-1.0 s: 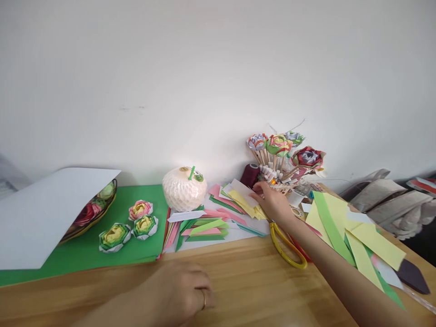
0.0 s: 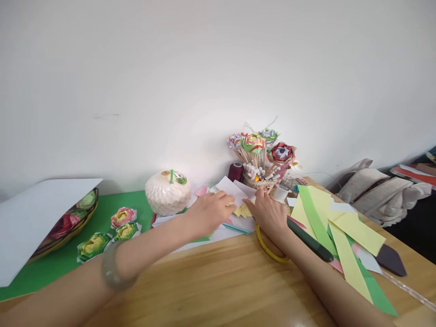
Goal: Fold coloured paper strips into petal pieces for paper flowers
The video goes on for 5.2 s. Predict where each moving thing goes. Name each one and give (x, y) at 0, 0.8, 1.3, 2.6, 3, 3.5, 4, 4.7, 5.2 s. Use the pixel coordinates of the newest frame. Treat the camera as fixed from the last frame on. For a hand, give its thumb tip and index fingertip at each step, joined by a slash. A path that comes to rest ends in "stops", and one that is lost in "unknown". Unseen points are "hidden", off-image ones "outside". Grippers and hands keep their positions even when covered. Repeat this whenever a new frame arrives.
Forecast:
white paper slip: (231, 190) (232, 199) (233, 203) (225, 178) (222, 188) (222, 202) hidden hidden hidden
small stack of coloured paper strips: (239, 209) (239, 209) (239, 209) (226, 198) (217, 195) (222, 197) (227, 198) (230, 199) (232, 198)
left hand: (226, 206)/(235, 204) (233, 206)/(235, 198) (226, 202)/(229, 195) (214, 187)/(213, 180) (198, 185)/(204, 186) (212, 210)/(214, 201) unknown
right hand: (247, 198)/(257, 197) (245, 202)/(246, 199) (241, 207)/(244, 203) (236, 204)/(239, 198) (224, 206)/(224, 198) unknown

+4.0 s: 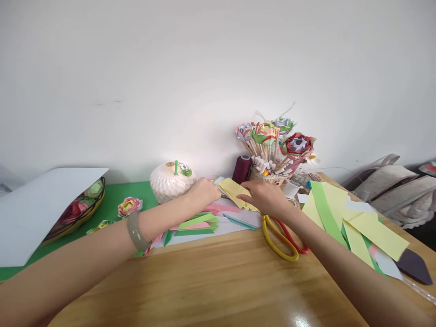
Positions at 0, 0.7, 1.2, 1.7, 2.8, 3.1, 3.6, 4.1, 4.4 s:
yellow paper strip (petal piece): hidden hidden hidden (253, 196) (190, 270) (190, 268) (191, 265) stops
flat yellow paper strip: hidden hidden hidden (224, 185) (223, 207) stops
right hand: (240, 195)/(243, 188) (250, 206)/(249, 197) (246, 186)/(248, 184) (260, 192)/(250, 178) (207, 269)/(205, 277) (212, 261)/(211, 259) (210, 252)/(212, 256) (211, 252)/(213, 255) (211, 253)/(214, 259)

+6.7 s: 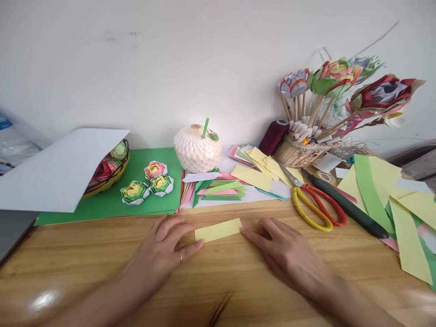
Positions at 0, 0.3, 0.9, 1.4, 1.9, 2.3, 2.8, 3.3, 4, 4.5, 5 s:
yellow paper strip (petal piece): (218, 231) (227, 228) (227, 219) (227, 210) (226, 212) (225, 217) stops
left hand: (181, 241)/(205, 241) (181, 243)/(196, 245) (216, 225)/(217, 231) (207, 197)/(208, 202) (239, 231)/(241, 216) (233, 229)/(240, 218) (215, 221)/(217, 225) (211, 242)/(219, 240) (208, 239)/(218, 244) (216, 239)/(223, 242) (214, 243)/(221, 238)
right hand: (261, 241)/(240, 228) (259, 238)/(248, 232) (230, 227)/(232, 233) (241, 203)/(242, 217) unknown

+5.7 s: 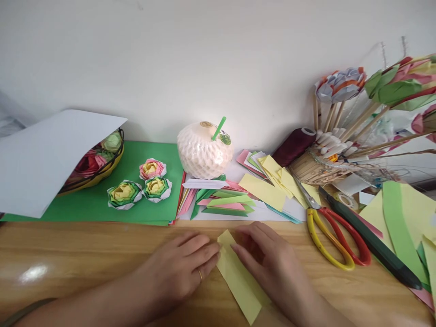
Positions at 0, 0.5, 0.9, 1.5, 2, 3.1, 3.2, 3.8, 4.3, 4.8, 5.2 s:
yellow paper strip (petal piece): (242, 277) (241, 278) (239, 278) (237, 281) (239, 278) (226, 262) (227, 264) (231, 250) (231, 246) stops
left hand: (212, 263)/(222, 255) (211, 260)/(221, 252) (213, 256)/(222, 252) (212, 256)/(223, 250) (213, 258)/(221, 252) (215, 296)/(224, 290) (218, 296)/(222, 292) (210, 282)/(217, 272) (212, 278)/(219, 277) (213, 285)/(225, 269) (214, 279)/(223, 269)
right hand: (238, 243)/(234, 239) (234, 241)/(226, 247) (237, 252)/(223, 247) (235, 255)/(226, 256) (246, 252)/(230, 248) (241, 274)/(241, 287) (235, 289)/(240, 302) (235, 274)/(233, 285) (235, 261)/(238, 277) (235, 258)/(239, 273) (242, 264)/(238, 277)

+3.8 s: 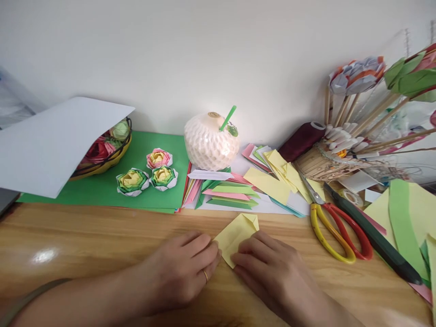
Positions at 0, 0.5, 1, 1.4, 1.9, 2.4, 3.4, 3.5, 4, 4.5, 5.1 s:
yellow paper strip (petal piece): (236, 238) (235, 235) (235, 233) (235, 233) (234, 235) (240, 272) (243, 269) (243, 269) (243, 269) (247, 257) (234, 232)
left hand: (216, 265)/(222, 258) (218, 262)/(223, 263) (217, 269)/(229, 256) (219, 263)/(227, 255) (217, 253)/(223, 246) (216, 254)/(226, 247) (220, 249)/(231, 244) (221, 249)/(232, 244) (220, 250)/(233, 244) (216, 250)/(226, 244) (221, 249)/(223, 247)
right hand: (238, 260)/(237, 270) (239, 249)/(241, 263) (238, 247)/(242, 260) (245, 252)/(241, 264) (235, 267)/(224, 261) (245, 238)/(246, 240) (249, 248)/(235, 242) (249, 248)/(236, 242) (247, 249)/(234, 245) (292, 245)/(279, 249) (256, 240)/(249, 242)

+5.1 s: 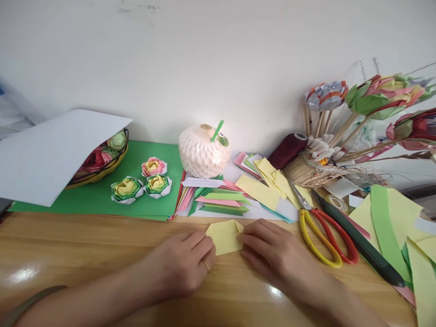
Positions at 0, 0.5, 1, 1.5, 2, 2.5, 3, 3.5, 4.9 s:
yellow paper strip (petal piece): (225, 237) (224, 235) (224, 234) (224, 231) (224, 231) (224, 232) (225, 232) (223, 234) (222, 248)
left hand: (212, 254)/(214, 253) (211, 242)/(213, 246) (210, 237)/(210, 248) (211, 232)/(209, 243) (210, 229)/(207, 240) (208, 230)/(207, 240) (210, 234)/(216, 242) (204, 242)/(210, 243) (209, 239)/(210, 246)
right hand: (246, 245)/(239, 247) (241, 247)/(240, 246) (242, 243)/(241, 248) (240, 236)/(242, 245) (239, 233)/(242, 244) (238, 233)/(245, 243) (240, 233)/(244, 241) (246, 236)/(240, 242) (243, 249)/(232, 247)

